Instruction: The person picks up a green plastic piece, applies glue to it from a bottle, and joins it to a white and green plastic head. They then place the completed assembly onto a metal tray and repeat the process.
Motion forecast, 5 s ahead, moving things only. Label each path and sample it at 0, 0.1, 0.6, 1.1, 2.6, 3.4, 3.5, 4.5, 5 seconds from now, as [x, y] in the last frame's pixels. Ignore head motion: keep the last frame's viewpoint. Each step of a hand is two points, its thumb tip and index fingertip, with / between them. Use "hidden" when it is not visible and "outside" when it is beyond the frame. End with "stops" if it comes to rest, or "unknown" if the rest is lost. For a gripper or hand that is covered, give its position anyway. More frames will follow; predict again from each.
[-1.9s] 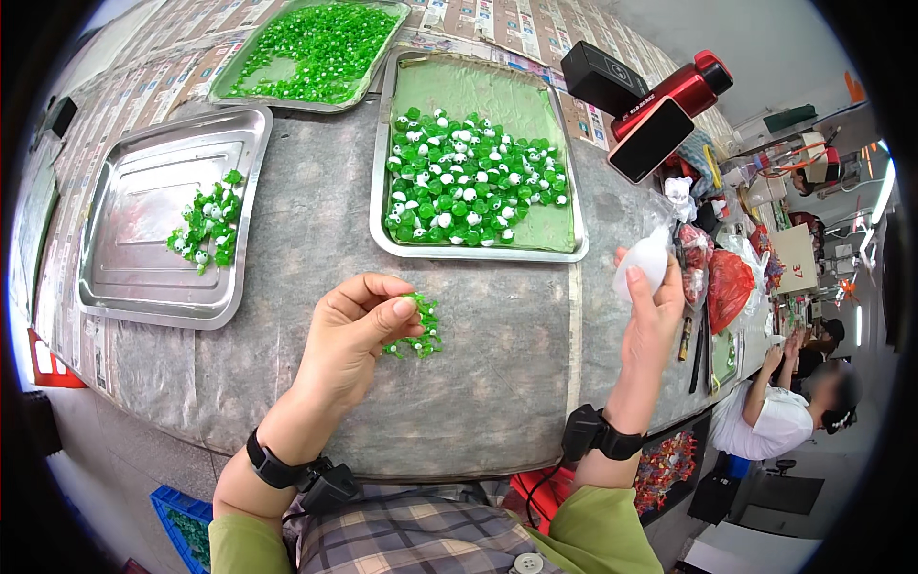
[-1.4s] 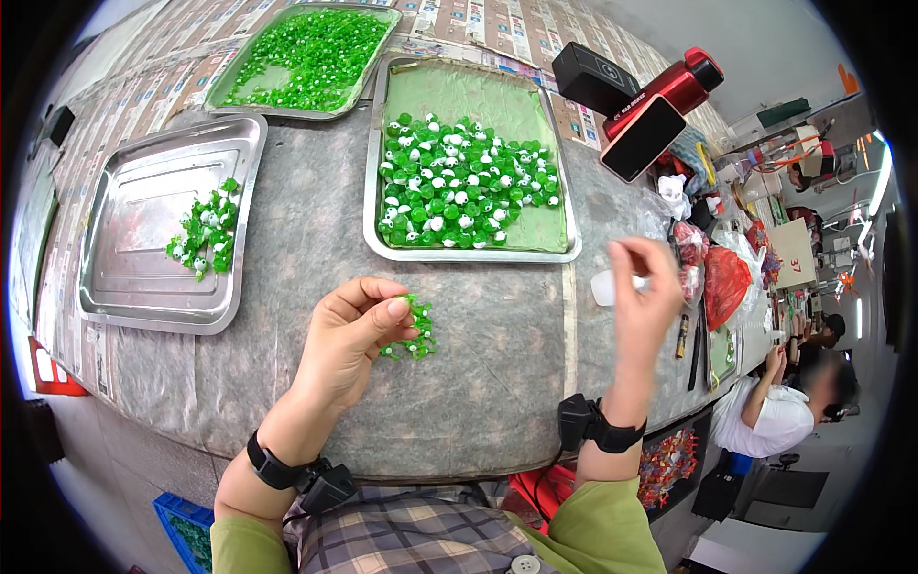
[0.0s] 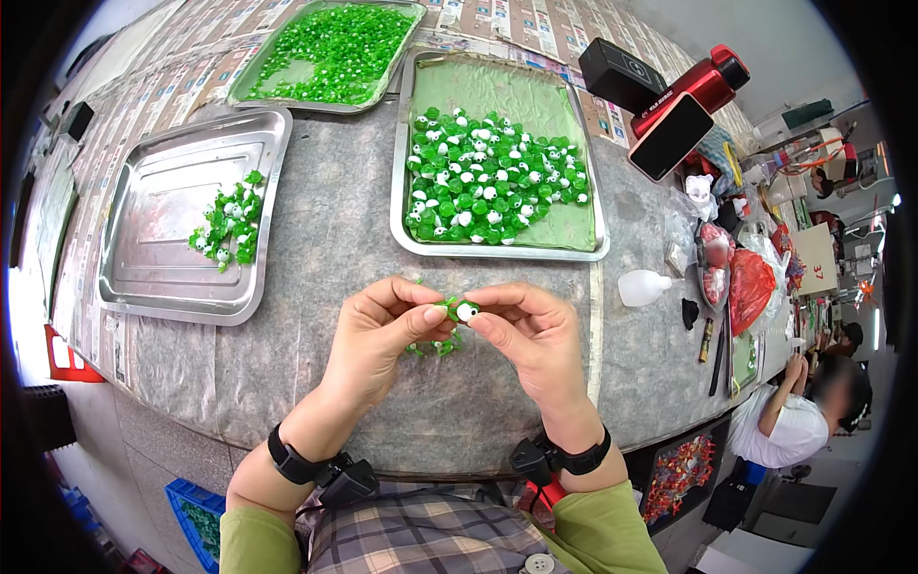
white plastic glue bottle: [643, 287] [643, 287] [643, 287] [643, 287] [677, 278] [562, 340] [562, 340] [572, 339] [641, 310]
small green plastic piece: [449, 309] [449, 309] [453, 327] [352, 247] hidden hidden hidden hidden hidden
white and green plastic head: [465, 311] [464, 311] [466, 324] [365, 242] hidden hidden hidden hidden hidden
left hand: [432, 309]/[435, 299] [434, 311]/[435, 302] [447, 333]/[443, 321] [344, 261]/[335, 252] [431, 311]/[440, 300] [433, 311]/[440, 309] [433, 311]/[440, 309] [434, 314]/[432, 300] [435, 313]/[433, 298]
right hand: [480, 322]/[474, 295] [479, 323]/[473, 295] [478, 329]/[466, 299] [476, 308]/[476, 302] [663, 282]/[674, 258] [518, 383]/[600, 303] [517, 382]/[599, 303] [549, 382]/[611, 303] [650, 330]/[670, 291]

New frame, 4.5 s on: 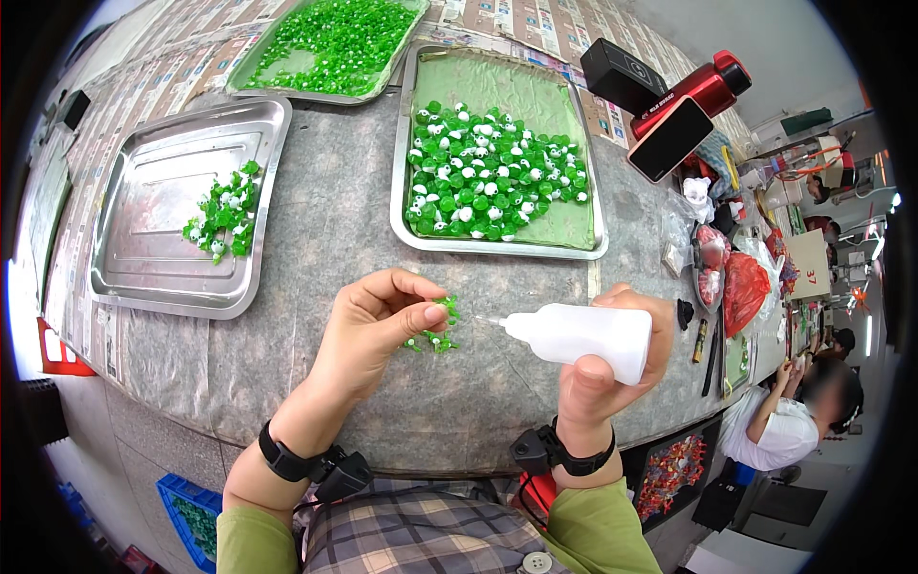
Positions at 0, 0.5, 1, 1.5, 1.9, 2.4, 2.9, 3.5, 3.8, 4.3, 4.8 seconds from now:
white plastic glue bottle: [582, 337] [648, 310] [639, 287] stops
small green plastic piece: [446, 307] [447, 305] [442, 298] [446, 306] [449, 312] [454, 325] [452, 308] [452, 320] [451, 322] hidden hidden
white and green plastic head: hidden hidden hidden hidden [475, 291] [465, 307] [474, 305] [465, 317] [463, 319] [261, 208] hidden
right hand: [555, 380]/[616, 302] [655, 329]/[672, 291] [641, 288]/[662, 268] [533, 224]/[535, 208] [488, 302]/[482, 279] [484, 311]/[466, 288] [487, 311]/[475, 290] [476, 322]/[464, 297] [476, 319]/[458, 302] [466, 321]/[472, 313] [477, 331]/[477, 320]

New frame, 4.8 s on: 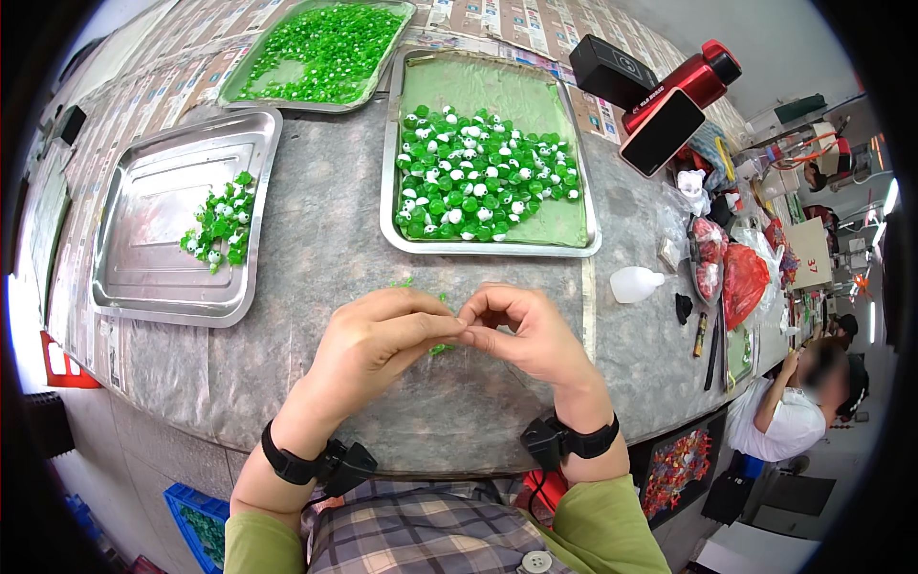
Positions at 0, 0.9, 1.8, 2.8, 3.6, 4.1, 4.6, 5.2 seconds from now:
white plastic glue bottle: [634, 284] [659, 287] [546, 325] [566, 323] [628, 273] stops
left hand: [438, 339]/[452, 323] [415, 306]/[424, 297] [416, 306]/[425, 305] [425, 315]/[424, 298] [420, 306]/[421, 292] [422, 300]/[423, 288] [416, 302]/[422, 292] [420, 307]/[418, 295]
right hand: [465, 331]/[465, 321] [655, 311]/[670, 262] [495, 361]/[572, 287] [530, 347]/[585, 288] [625, 271]/[641, 252] [539, 218]/[542, 201] [468, 293]/[467, 268] [465, 314]/[459, 284]

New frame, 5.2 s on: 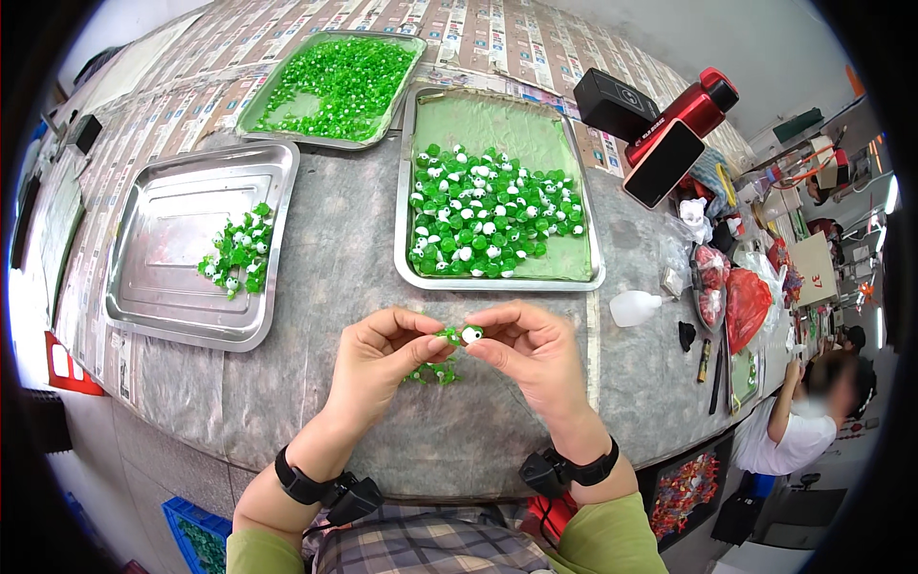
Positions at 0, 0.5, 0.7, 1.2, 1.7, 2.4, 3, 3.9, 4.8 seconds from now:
white plastic glue bottle: [634, 307] [634, 307] [634, 307] [634, 307] [634, 307] [634, 307] [657, 303] [558, 361] [566, 357]
small green plastic piece: hidden hidden hidden hidden hidden [418, 322] [446, 334] hidden [445, 335]
left hand: [436, 338]/[435, 327] [444, 353]/[441, 345] [448, 357]/[444, 346] [442, 353]/[438, 342] [263, 258]/[251, 242] [414, 323]/[422, 308] [427, 332]/[438, 318] unknown
right hand: [479, 346]/[474, 318] [471, 353]/[463, 328] [473, 356]/[461, 331] [466, 349]/[454, 326] [459, 360]/[463, 352] [673, 291]/[692, 281] [652, 316]/[657, 279] [520, 393]/[580, 331] [535, 385]/[585, 331]

